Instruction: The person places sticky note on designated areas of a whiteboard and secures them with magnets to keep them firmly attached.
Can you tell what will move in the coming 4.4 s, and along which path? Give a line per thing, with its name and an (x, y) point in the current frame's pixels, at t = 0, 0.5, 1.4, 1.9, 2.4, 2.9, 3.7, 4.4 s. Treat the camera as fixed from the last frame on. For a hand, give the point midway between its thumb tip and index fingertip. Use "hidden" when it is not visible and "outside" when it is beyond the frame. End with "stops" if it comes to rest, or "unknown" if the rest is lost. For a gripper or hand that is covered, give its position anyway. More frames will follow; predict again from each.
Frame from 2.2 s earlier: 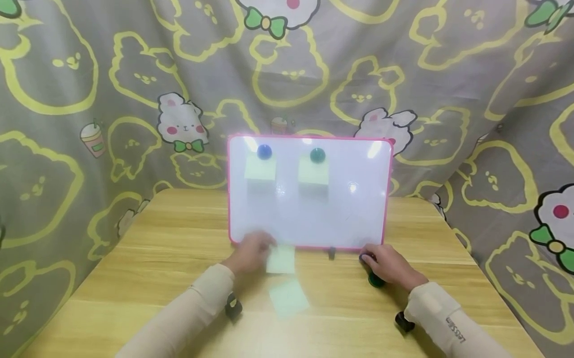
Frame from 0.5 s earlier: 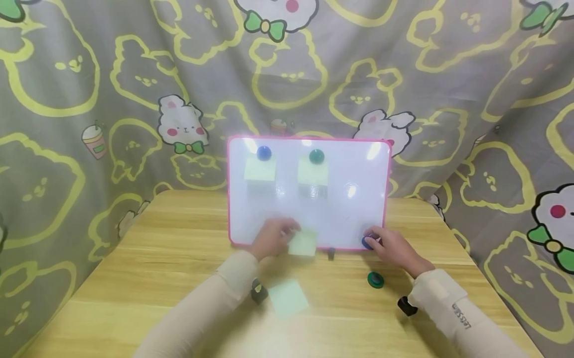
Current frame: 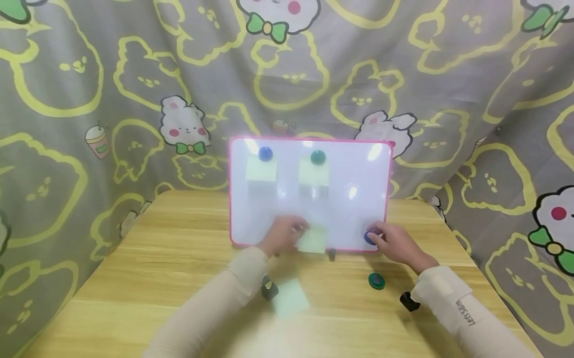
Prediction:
pale green sticky note: (312, 239) (324, 234) (344, 215) (351, 209) (358, 200) (361, 189) (360, 180) (360, 180)
round blue magnet: (371, 237) (372, 231) (373, 220) (374, 213) (372, 198) (371, 181) (368, 166) (365, 163)
left hand: (307, 231) (316, 223) (335, 207) (341, 202) (350, 194) (355, 181) (354, 174) (354, 173)
right hand: (370, 237) (372, 230) (374, 219) (375, 211) (374, 196) (375, 180) (373, 164) (369, 160)

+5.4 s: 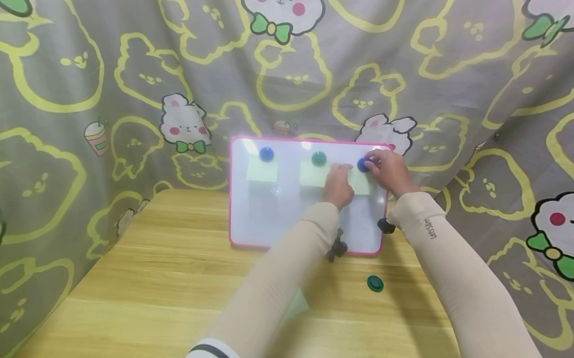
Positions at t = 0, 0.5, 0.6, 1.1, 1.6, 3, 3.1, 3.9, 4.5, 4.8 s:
pale green sticky note: (298, 304) (298, 304) (298, 304) (298, 304) (298, 304) (298, 304) (298, 304) (298, 304) (298, 304) (289, 295)
left hand: (351, 177) (350, 178) (350, 178) (351, 178) (356, 176) (287, 239) (283, 246) (276, 293) (276, 297) (273, 296)
right hand: (368, 160) (368, 160) (368, 160) (369, 161) (371, 160) (369, 234) (368, 240) (367, 272) (368, 279) (367, 279)

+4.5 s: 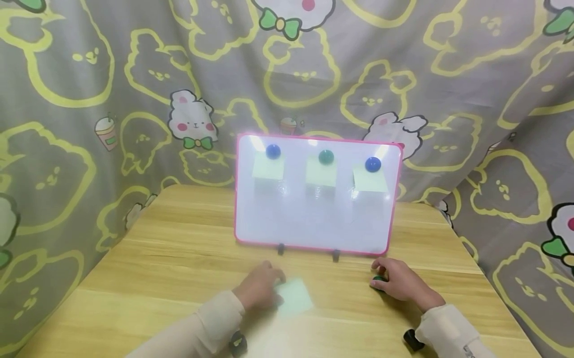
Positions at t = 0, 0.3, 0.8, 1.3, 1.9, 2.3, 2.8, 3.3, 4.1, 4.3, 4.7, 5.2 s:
pale green sticky note: (294, 297) (294, 295) (293, 298) (293, 299) (291, 290) (286, 285) (280, 272) (275, 261) (270, 250) (269, 248) (268, 243) (267, 235)
round green magnet: (379, 282) (380, 281) (381, 281) (381, 282) (381, 281) (385, 277) (388, 271) (387, 265) (379, 244) (378, 242) (373, 232) (364, 222)
left hand: (280, 295) (277, 294) (274, 288) (273, 292) (271, 282) (271, 275) (264, 265) (259, 256) (256, 245) (256, 243) (256, 238) (254, 231)
right hand: (373, 280) (373, 280) (374, 281) (375, 285) (376, 285) (381, 282) (386, 275) (385, 266) (378, 247) (377, 245) (371, 236) (363, 226)

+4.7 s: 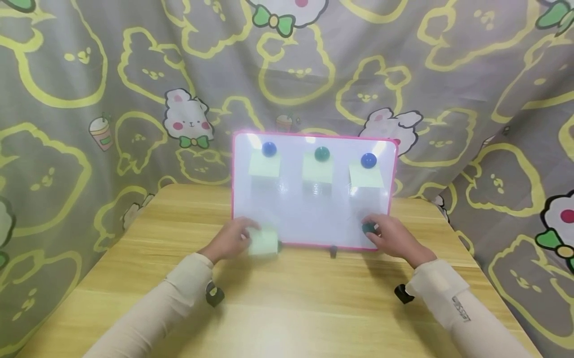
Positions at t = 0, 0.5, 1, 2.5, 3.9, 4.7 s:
pale green sticky note: (263, 241) (261, 232) (261, 225) (266, 214) (265, 209) (265, 206)
round green magnet: (369, 228) (359, 219) (349, 212) (301, 202) (268, 199) (268, 197)
left hand: (253, 236) (251, 229) (250, 221) (255, 208) (254, 202) (255, 198)
right hand: (367, 232) (359, 222) (349, 213) (301, 204) (270, 202) (270, 198)

